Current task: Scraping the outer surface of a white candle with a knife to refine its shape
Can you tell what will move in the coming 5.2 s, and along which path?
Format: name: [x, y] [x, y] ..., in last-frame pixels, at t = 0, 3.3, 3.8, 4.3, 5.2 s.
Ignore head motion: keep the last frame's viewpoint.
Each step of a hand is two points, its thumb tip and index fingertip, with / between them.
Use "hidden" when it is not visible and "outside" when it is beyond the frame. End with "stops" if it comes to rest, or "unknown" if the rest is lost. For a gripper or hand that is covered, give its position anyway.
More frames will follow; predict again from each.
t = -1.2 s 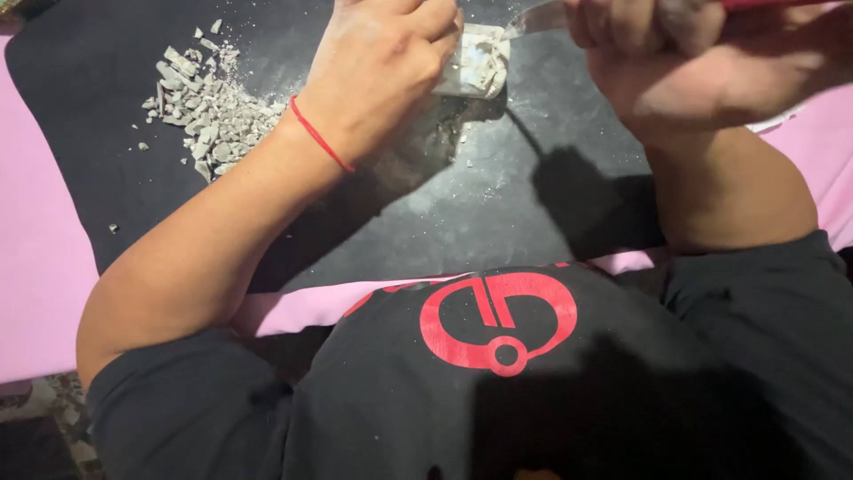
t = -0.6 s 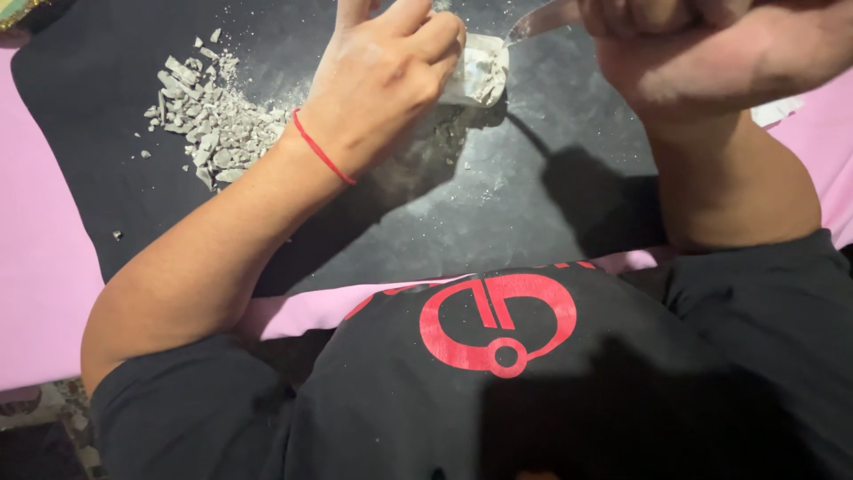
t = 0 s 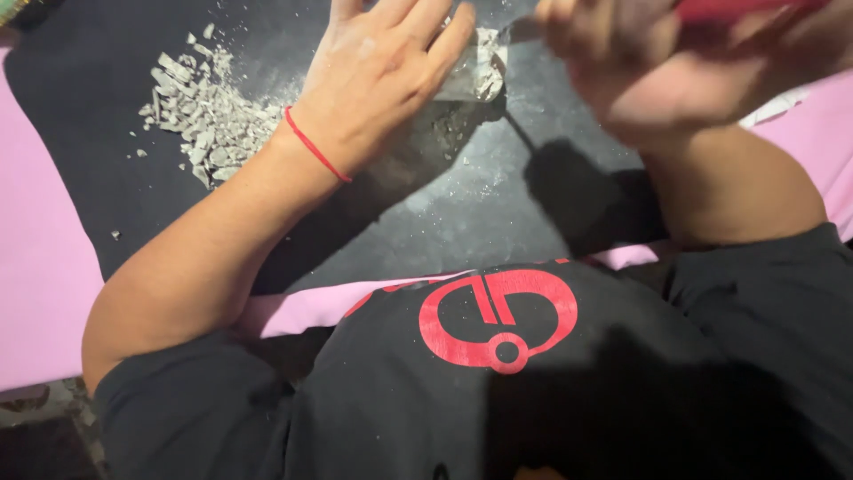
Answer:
white candle with grey plaster casing: [450, 73] [445, 67] [430, 55] [431, 54] [437, 59]
red-handled knife: [666, 13] hidden hidden hidden [565, 94]
small white patterned insert piece: [467, 69] [469, 65] [456, 50] stops
left hand: [443, 46]/[451, 22] [433, 41]/[449, 33] [434, 79]/[443, 21] [444, 95]/[436, 23] [454, 95]/[424, 29]

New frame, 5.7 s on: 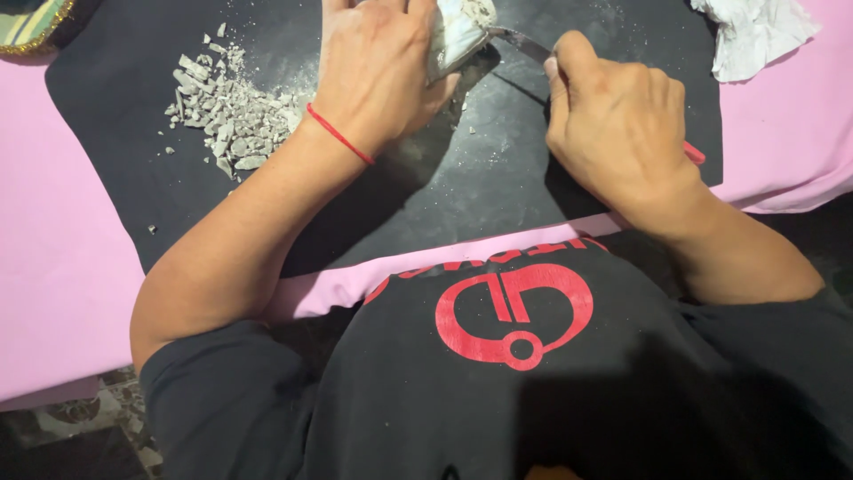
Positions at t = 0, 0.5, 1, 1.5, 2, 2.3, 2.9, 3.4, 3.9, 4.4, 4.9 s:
white candle with grey plaster casing: [439, 37] [442, 34] [450, 33] [447, 31] [451, 21] [448, 23] [463, 13] [464, 15] [461, 20] [456, 29] [447, 47]
red-handled knife: [600, 91] [622, 81] [618, 11] [528, 14] [508, 29] [531, 38] [577, 57] [618, 73] [617, 83] [616, 92] [643, 55]
small white patterned insert piece: [458, 32] [462, 29] [466, 28] [465, 25] [463, 26] [463, 28] [477, 10] [479, 16] [474, 18] [475, 26] [486, 41]
left hand: [464, 74]/[418, 20] [458, 76]/[420, 16] [471, 65]/[429, 26] [457, 74]/[424, 12] [435, 38]/[429, 22] [423, 32]/[427, 18] [435, 15]/[437, 1] [452, 29]/outside [431, 10]/[439, 3] [435, 21]/[441, 7] [440, 78]/[441, 24]
right hand: [557, 70]/[572, 71] [556, 57]/[562, 48] [517, 1]/[538, 44] [520, 13]/[545, 42] [470, 28]/[528, 61] [468, 9]/[528, 55] [473, 12]/[550, 59] [470, 30]/[545, 69] [479, 11]/[551, 58] [481, 43]/[546, 81] [562, 29]/[571, 26]

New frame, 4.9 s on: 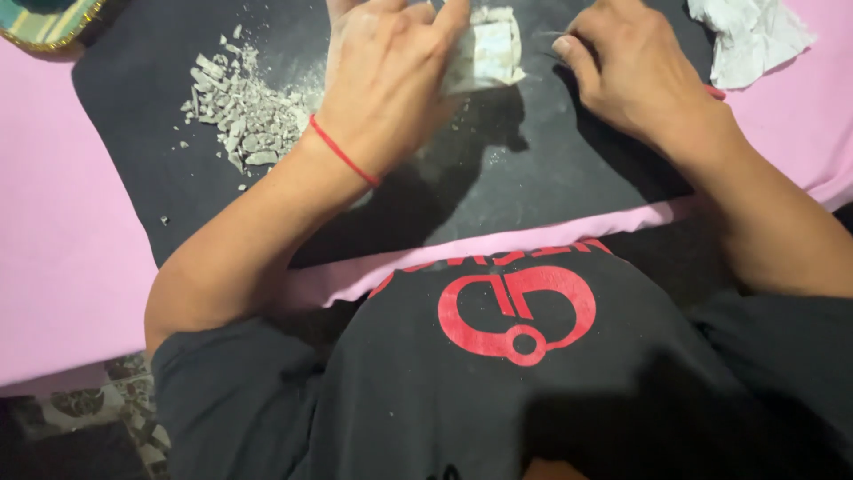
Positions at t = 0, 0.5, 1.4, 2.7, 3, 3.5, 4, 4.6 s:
white candle with grey plaster casing: [450, 56] [456, 82] [481, 17] [442, 11] [454, 33] [406, 6] [422, 8] [423, 9]
small white patterned insert piece: [488, 51] [471, 78] [526, 63] [530, 72] [522, 59] [508, 35] stops
left hand: [443, 85]/[445, 34] [436, 88]/[461, 6] [487, 115]/outside [412, 26]/[473, 9] [426, 46]/[496, 19] [387, 55]/outside [387, 23]/outside [433, 60]/outside
right hand: [562, 41]/[571, 38] [465, 105]/[477, 40] [509, 39]/[490, 34] [528, 66]/[528, 77] [528, 55]/[505, 30] [450, 87]/[448, 39] [453, 79]/[451, 52] [453, 88]/[462, 44]

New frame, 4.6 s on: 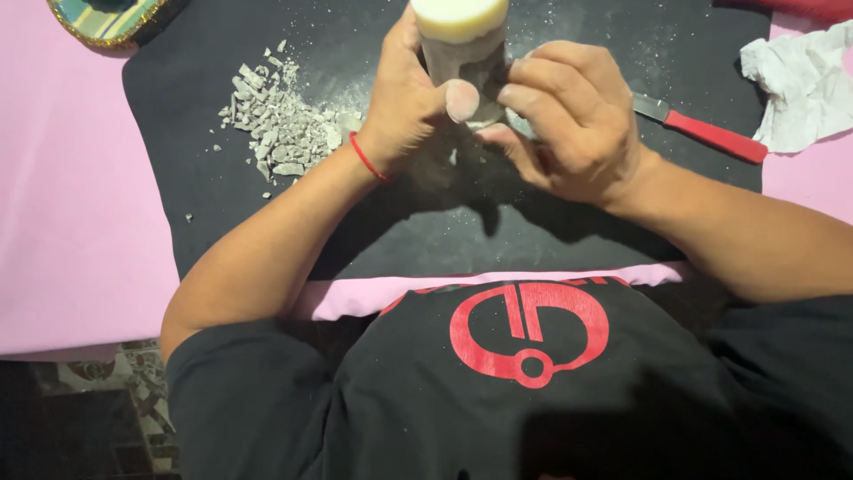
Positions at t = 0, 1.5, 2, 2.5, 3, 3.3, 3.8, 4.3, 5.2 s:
white candle with grey plaster casing: [465, 51] [488, 53] [487, 55] [483, 57] [470, 47] [465, 50] [479, 57] [493, 64] [500, 72]
left hand: [469, 104]/[470, 16] [436, 62]/[537, 51] [474, 103]/[506, 35] [485, 106]/[493, 23] [468, 93]/[477, 14] [465, 97]/[472, 20] [439, 82]/[509, 42] [444, 81]/[532, 56] [464, 89]/[519, 61]
right hand: [487, 133]/[501, 88] [516, 142]/[500, 95] [544, 105]/[539, 90] [507, 103]/[504, 99] [518, 143]/[553, 137] [507, 124]/[500, 89] [521, 90]/[514, 92] [579, 99]/[609, 102] [515, 118]/[537, 123]

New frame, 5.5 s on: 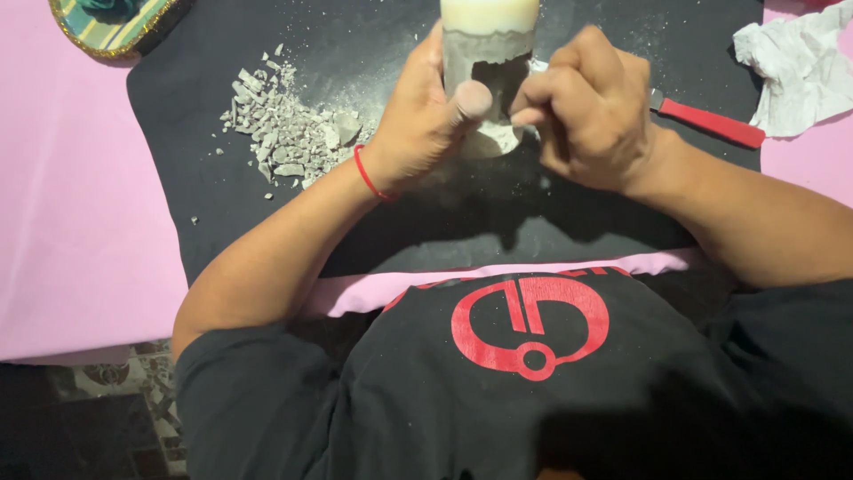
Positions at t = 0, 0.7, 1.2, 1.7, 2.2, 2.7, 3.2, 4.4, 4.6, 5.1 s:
white candle with grey plaster casing: [486, 67] [462, 48] [474, 59] [470, 59] [476, 49] [475, 59] [476, 69] [499, 91] stops
red-handled knife: [664, 105] [664, 105] [664, 105] [664, 105] [664, 105] [664, 105] [666, 105] [672, 143] [654, 147] [646, 155]
left hand: [476, 105]/[496, 29] [485, 128]/[457, 0] [508, 143]/[457, 18] [494, 108]/[465, 15] [514, 126]/[449, 7] [496, 98]/[465, 14] [458, 106]/[520, 62] [524, 143]/[506, 86] [531, 136]/[505, 90] [531, 138]/[504, 86]
right hand: [521, 112]/[530, 97] [505, 79]/[519, 61] [513, 73]/[532, 87] [525, 72]/[529, 92] [507, 79]/[510, 88] [525, 80]/[519, 87] [643, 121]/[669, 79] [656, 163]/[593, 118] [621, 182]/[588, 126] [595, 191]/[567, 126]

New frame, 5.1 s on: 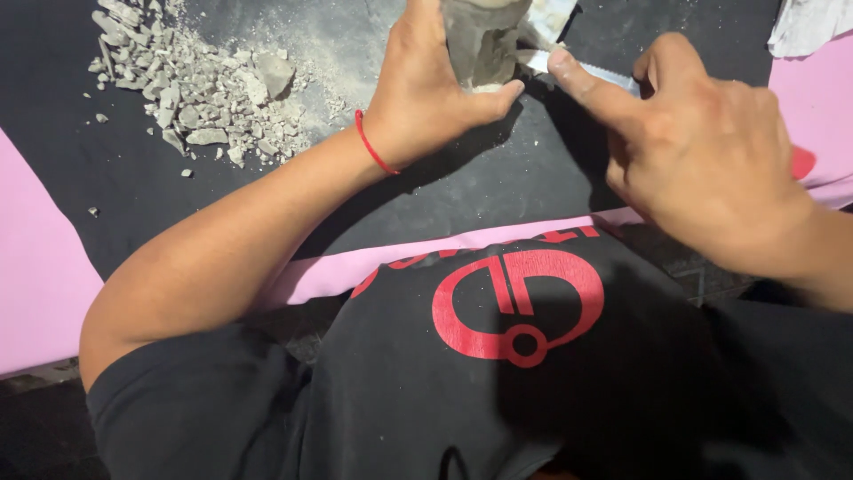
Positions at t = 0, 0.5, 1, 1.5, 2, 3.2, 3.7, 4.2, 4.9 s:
white candle with grey plaster casing: [482, 24] [484, 21] [486, 24] [481, 19] [479, 16] [487, 7] stops
red-handled knife: [660, 101] [656, 86] [643, 104] [627, 99] [648, 75] [752, 37] [734, 80] [770, 142] [711, 140]
left hand: [516, 82]/[482, 11] [517, 77]/[481, 9] [519, 80]/[484, 14] [520, 69]/[484, 19] [515, 75]/[489, 6] [520, 96]/[532, 9] [524, 100]/outside [524, 84]/[505, 3] [510, 81]/[504, 29]
right hand: [594, 147]/[561, 65] [626, 121]/[568, 60] [621, 114]/[555, 67] [606, 112]/[558, 46] [629, 92]/[570, 32] [719, 42]/outside [768, 107]/[758, 88] [822, 194]/[843, 139] [809, 251]/[705, 187]

